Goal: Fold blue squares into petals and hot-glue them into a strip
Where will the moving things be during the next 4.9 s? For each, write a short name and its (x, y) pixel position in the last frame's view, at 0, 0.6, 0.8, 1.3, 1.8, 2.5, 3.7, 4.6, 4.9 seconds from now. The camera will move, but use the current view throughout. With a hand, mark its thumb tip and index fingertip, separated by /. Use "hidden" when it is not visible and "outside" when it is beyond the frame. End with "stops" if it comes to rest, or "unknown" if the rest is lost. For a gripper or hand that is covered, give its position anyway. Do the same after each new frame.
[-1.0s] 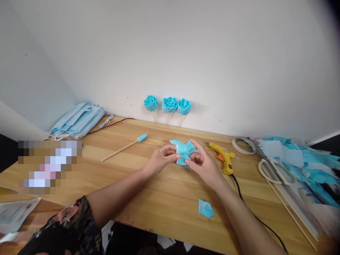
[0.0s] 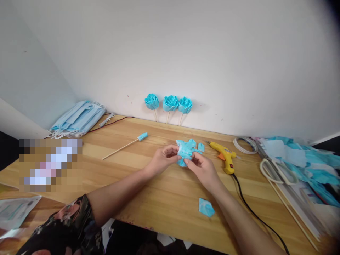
left hand: (184, 158)/(183, 153) (183, 157)/(182, 147) (185, 159)/(184, 147) (183, 156)/(180, 148) (183, 155)/(181, 146) (186, 162)/(184, 147) (187, 161)/(185, 153) stops

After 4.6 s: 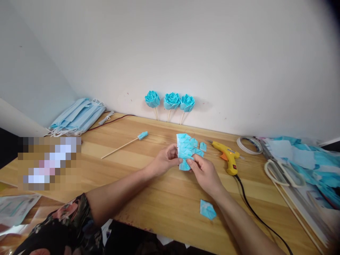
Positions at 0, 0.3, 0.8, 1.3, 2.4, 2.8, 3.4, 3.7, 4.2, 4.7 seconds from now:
strip of blue petals: (185, 146) (185, 146) (188, 148) (188, 148) (179, 145) (182, 151) (179, 146) (177, 143) (174, 139) (174, 139)
yellow hot glue gun: (228, 156) (228, 156) (228, 156) (228, 156) (228, 156) (228, 156) (233, 156) (264, 154) (213, 167) (204, 170)
left hand: (187, 161)/(185, 150) (188, 162)/(186, 151) (187, 161)/(186, 150) (188, 162)/(187, 151) (181, 153)/(182, 145) (181, 153)/(181, 151) (179, 149)/(177, 146) (179, 149)/(177, 142) (176, 145)/(175, 139) (177, 145)/(176, 138)
right hand: (187, 159)/(192, 169) (188, 157)/(189, 166) (185, 160)/(185, 163) (187, 159)/(188, 166) (210, 158)/(201, 151) (252, 176)/(245, 175) (232, 162)/(234, 160) (254, 163)/(252, 155) (210, 169)/(203, 168) (201, 172)/(197, 177)

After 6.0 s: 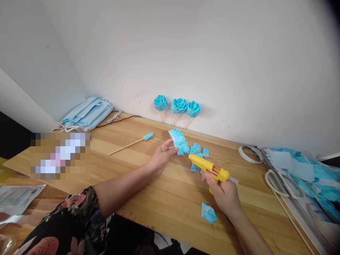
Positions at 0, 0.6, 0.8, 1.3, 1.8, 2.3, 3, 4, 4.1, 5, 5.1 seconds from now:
yellow hot glue gun: (210, 169) (211, 169) (212, 169) (216, 166) (229, 169) (239, 171) stops
folded blue petal: (209, 213) (209, 213) (209, 213) (209, 213) (209, 213) (208, 214) (193, 160) (185, 160) stops
left hand: (182, 148)/(181, 141) (181, 147)/(181, 140) (180, 147)/(180, 141) (180, 146)/(180, 139) (181, 147)/(182, 139) (182, 149)/(183, 141) (182, 147)/(183, 141) (185, 150)/(188, 143) (186, 151)/(188, 143) (189, 156)/(189, 144) (188, 155)/(188, 144)
right hand: (205, 172)/(202, 180) (206, 172)/(205, 181) (206, 172)/(205, 180) (213, 170)/(212, 158) unknown

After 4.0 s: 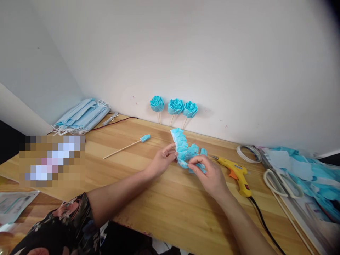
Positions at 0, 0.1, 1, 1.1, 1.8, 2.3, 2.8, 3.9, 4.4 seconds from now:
strip of blue petals: (180, 142) (180, 143) (182, 146) (182, 146) (182, 146) (185, 148) stops
left hand: (182, 152)/(185, 144) (183, 152)/(185, 145) (186, 158)/(186, 146) stops
right hand: (190, 164)/(191, 165) (190, 164)/(191, 165) (192, 161)/(191, 162) (193, 161)/(191, 160) (186, 162)/(185, 162) (188, 161)/(189, 166) (188, 161)/(190, 168) (195, 158)/(192, 168) (190, 161)/(192, 169)

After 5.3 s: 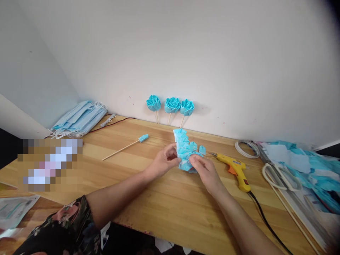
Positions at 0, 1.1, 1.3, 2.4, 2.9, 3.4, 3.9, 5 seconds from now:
strip of blue petals: (183, 149) (182, 146) (184, 147) (184, 147) (185, 148) (183, 149) (183, 149) (187, 160)
folded blue petal: (185, 164) (186, 160) (187, 161) (186, 164) (186, 165) (185, 164) (186, 166) (187, 177)
left hand: (185, 160)/(185, 147) (184, 157)/(183, 144) (185, 159)/(185, 146) (185, 161)/(184, 146) (186, 161)/(185, 146) (183, 157)/(183, 146) (184, 158)/(184, 146) (184, 156)/(184, 157)
right hand: (190, 157)/(191, 168) (185, 162)/(184, 162) (185, 162)/(187, 165) (189, 159)/(190, 167) (186, 161)/(192, 169) (189, 158)/(190, 166) (194, 156)/(191, 165) (188, 161)/(193, 169)

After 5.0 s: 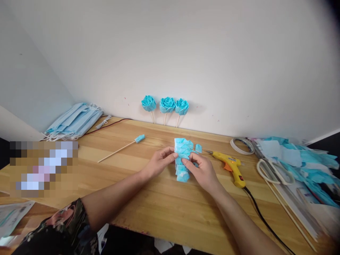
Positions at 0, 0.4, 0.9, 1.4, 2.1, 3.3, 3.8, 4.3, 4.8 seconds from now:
strip of blue petals: (182, 159) (182, 162) (180, 163) (181, 167) (177, 173) (180, 176) (181, 181) (180, 174) (180, 178)
folded blue petal: (183, 176) (181, 178) (176, 178) (172, 180) (173, 185) (177, 193) (176, 199) (177, 191) (177, 195)
left hand: (179, 154)/(180, 156) (181, 156)/(178, 162) (180, 156)/(176, 161) (179, 153)/(177, 164) (183, 161)/(177, 164) (183, 160)/(178, 163) (184, 164)/(179, 167) (181, 158)/(177, 162) (183, 163)/(178, 166)
right hand: (183, 159)/(189, 167) (187, 156)/(187, 164) (184, 158)/(186, 166) (186, 157)/(187, 162) (182, 158)/(184, 164) (187, 156)/(185, 163) (184, 157)/(187, 168) (188, 154)/(184, 160) (186, 156)/(187, 165)

